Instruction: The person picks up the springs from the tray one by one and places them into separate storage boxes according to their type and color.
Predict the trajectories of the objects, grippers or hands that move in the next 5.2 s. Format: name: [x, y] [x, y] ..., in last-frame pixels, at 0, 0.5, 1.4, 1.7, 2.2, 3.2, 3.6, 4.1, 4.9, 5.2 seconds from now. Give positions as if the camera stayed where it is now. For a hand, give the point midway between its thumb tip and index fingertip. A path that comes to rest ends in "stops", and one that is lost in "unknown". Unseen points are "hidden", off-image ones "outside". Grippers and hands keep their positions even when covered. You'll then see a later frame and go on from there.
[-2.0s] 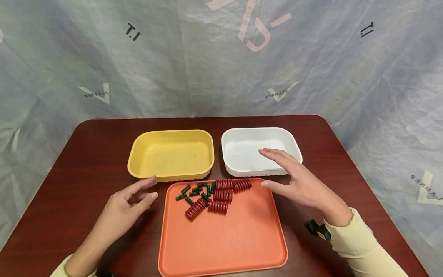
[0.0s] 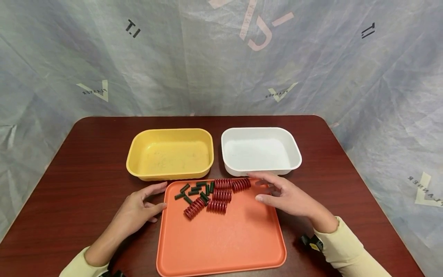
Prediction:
large red coil spring: [241, 185] [241, 185] [242, 188] [242, 188] [241, 190] [243, 193] [244, 189] [249, 178] [249, 144] [248, 135]
right hand: [253, 187] [248, 189] [245, 190] [245, 191] [243, 193] [247, 193] [250, 187] [254, 177] [256, 143] [254, 134]

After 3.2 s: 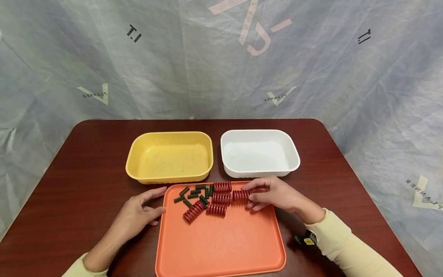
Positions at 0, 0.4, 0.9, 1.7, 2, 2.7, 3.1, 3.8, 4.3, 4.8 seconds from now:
large red coil spring: [242, 195] [244, 191] [248, 180] [248, 147] [247, 138] [245, 140] [245, 144] [247, 149] stops
right hand: [246, 195] [250, 190] [254, 180] [255, 146] [254, 137] [250, 138] [250, 142] [251, 146] [251, 144] [253, 142]

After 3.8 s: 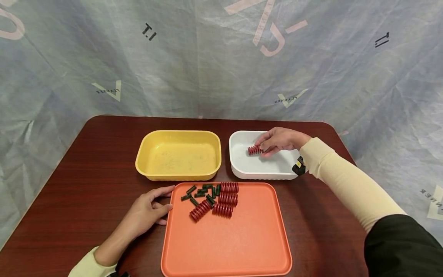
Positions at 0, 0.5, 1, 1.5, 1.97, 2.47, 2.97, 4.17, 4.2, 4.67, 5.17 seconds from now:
large red coil spring: [230, 187] [230, 187] [230, 187] [230, 187] [230, 187] [230, 187] [230, 187] [228, 197] [227, 198] [222, 209] [223, 208]
right hand: [259, 147] [260, 146] [262, 143] [260, 143] [257, 154] [252, 171] [247, 182] [237, 194] [237, 195] [225, 204] [224, 208]

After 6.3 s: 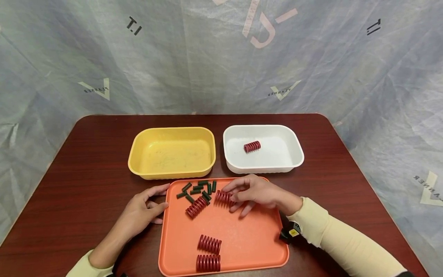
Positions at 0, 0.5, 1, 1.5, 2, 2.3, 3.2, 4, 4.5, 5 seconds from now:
large red coil spring: [225, 199] [230, 188] [239, 164] [247, 144] [247, 137] [246, 139] [249, 144] [249, 141] [244, 143] [244, 143]
right hand: [228, 196] [234, 186] [244, 162] [250, 141] [250, 135] [249, 136] [252, 142] stops

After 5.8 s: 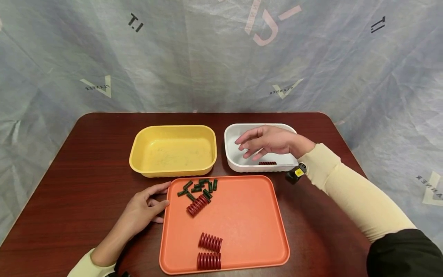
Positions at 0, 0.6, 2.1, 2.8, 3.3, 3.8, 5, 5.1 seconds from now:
right hand: [242, 146] [234, 161] [266, 190] [276, 191] [273, 194] stops

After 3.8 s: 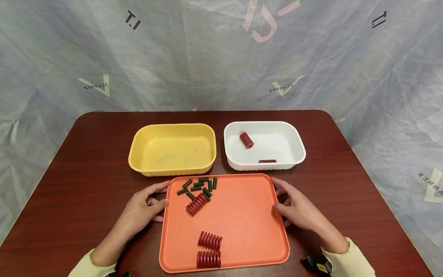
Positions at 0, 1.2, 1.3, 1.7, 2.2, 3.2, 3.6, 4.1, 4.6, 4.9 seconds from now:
small green coil spring: [182, 192] [182, 192] [182, 192] [182, 192] [183, 192] [188, 191] [183, 178] [180, 147] [181, 133] [184, 131]
left hand: [170, 191] [173, 187] [176, 187] [182, 188] [185, 190] [188, 190] [184, 176] [181, 146] [181, 130] [183, 129]

